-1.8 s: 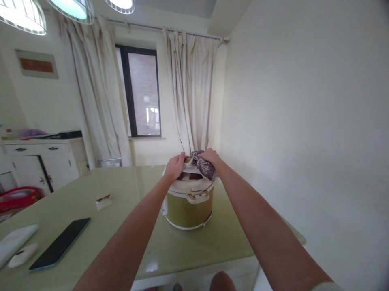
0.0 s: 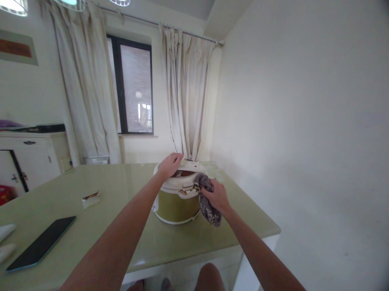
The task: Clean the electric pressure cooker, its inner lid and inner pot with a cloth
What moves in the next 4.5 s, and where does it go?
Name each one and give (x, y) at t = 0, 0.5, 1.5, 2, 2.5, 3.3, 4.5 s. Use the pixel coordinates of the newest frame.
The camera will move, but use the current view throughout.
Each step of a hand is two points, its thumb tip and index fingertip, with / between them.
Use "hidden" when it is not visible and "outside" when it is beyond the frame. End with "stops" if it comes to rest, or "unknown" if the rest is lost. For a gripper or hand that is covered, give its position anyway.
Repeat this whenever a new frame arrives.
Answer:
grey patterned cloth: (207, 199) (202, 214) (184, 218) (196, 210) (208, 202) (212, 179) (202, 169)
left hand: (181, 155)/(184, 158) (182, 157)/(184, 157) (181, 158)/(183, 156) (180, 158)/(183, 156) (180, 159)/(183, 156) (181, 159)/(182, 157) (169, 189)/(165, 176)
right hand: (201, 187)/(204, 188) (204, 193)/(202, 194) (181, 228)/(183, 213) unknown

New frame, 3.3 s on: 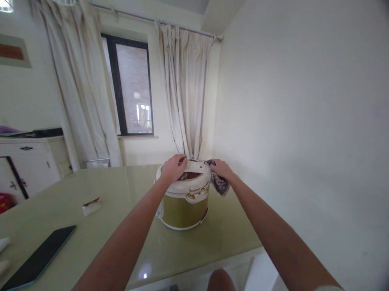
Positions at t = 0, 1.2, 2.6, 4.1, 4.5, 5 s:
gold and white electric pressure cooker: (184, 195) (185, 192) (197, 194) (183, 200) stops
grey patterned cloth: (219, 179) (208, 170) (210, 193) (210, 227) (205, 175) (213, 190)
left hand: (185, 160)/(187, 157) (175, 193)/(170, 179) (194, 181)/(200, 178) (164, 201)/(170, 181) (170, 172)/(175, 166) (170, 174)/(175, 166)
right hand: (212, 165)/(211, 166) (196, 159)/(202, 156) (198, 210)/(200, 199) (214, 212)/(213, 206) (194, 160)/(198, 162) (201, 173)/(197, 168)

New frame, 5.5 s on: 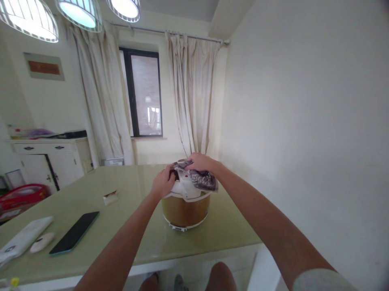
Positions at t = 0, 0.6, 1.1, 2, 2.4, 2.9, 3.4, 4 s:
grey patterned cloth: (201, 177) (193, 187) (206, 180) (198, 218) (185, 213) (215, 188) (217, 178) (208, 170)
right hand: (186, 169)/(187, 168) (179, 196)/(179, 192) (199, 165)/(202, 165) (210, 203)/(209, 197) (178, 211)/(174, 202) (211, 169)/(208, 168) (199, 167)/(198, 166) (200, 161)/(199, 161)

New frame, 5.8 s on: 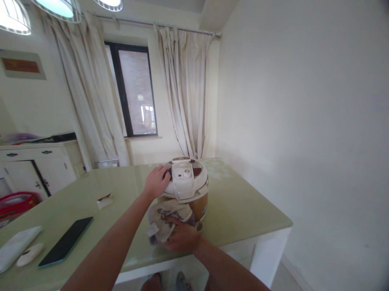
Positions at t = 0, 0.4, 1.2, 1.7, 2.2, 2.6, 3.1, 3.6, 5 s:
grey patterned cloth: (170, 220) (205, 207) (203, 163) (206, 203) (210, 200) (213, 197) (217, 207) (208, 210) (188, 217)
right hand: (163, 239)/(158, 238) (204, 216)/(201, 202) (195, 157)/(194, 157) (210, 189)/(209, 180) unknown

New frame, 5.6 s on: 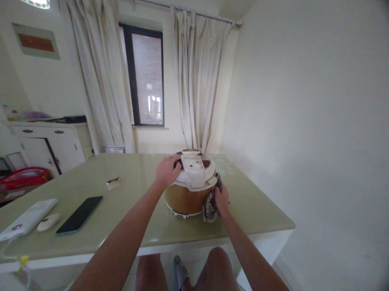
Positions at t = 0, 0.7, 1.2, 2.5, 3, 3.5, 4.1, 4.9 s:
grey patterned cloth: (212, 202) (200, 206) (182, 197) (214, 197) (215, 183) (208, 159) (212, 194) (196, 186)
left hand: (178, 162)/(181, 158) (178, 162)/(181, 158) (178, 162)/(181, 158) (178, 162)/(181, 160) (173, 159)/(178, 157) (171, 159)/(176, 157) (170, 159)/(175, 158) (199, 195)/(208, 181)
right hand: (216, 186)/(214, 182) (192, 210)/(198, 197) (169, 204)/(163, 197) (216, 187)/(215, 178) (205, 170)/(205, 168) (200, 150)/(201, 153) (215, 186)/(214, 175) (203, 144)/(200, 139)

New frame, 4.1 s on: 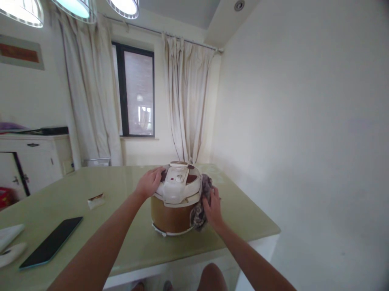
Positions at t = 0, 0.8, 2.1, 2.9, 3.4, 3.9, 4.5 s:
gold and white electric pressure cooker: (176, 199) (178, 195) (177, 201) (175, 200) (175, 196) (167, 199) (184, 197)
grey patterned cloth: (201, 205) (186, 198) (175, 190) (179, 227) (177, 213) (141, 226) (152, 215)
left hand: (160, 171)/(165, 169) (188, 206)/(196, 192) (176, 185)/(176, 179) (180, 232)/(189, 229) (179, 214)/(180, 209) (142, 206)/(144, 202) (157, 183)/(155, 185)
right hand: (204, 196)/(203, 185) (192, 156)/(189, 150) (175, 165)/(172, 161) (172, 165)/(169, 161) (167, 164)/(169, 162) (162, 167)/(161, 166) (175, 164)/(177, 163)

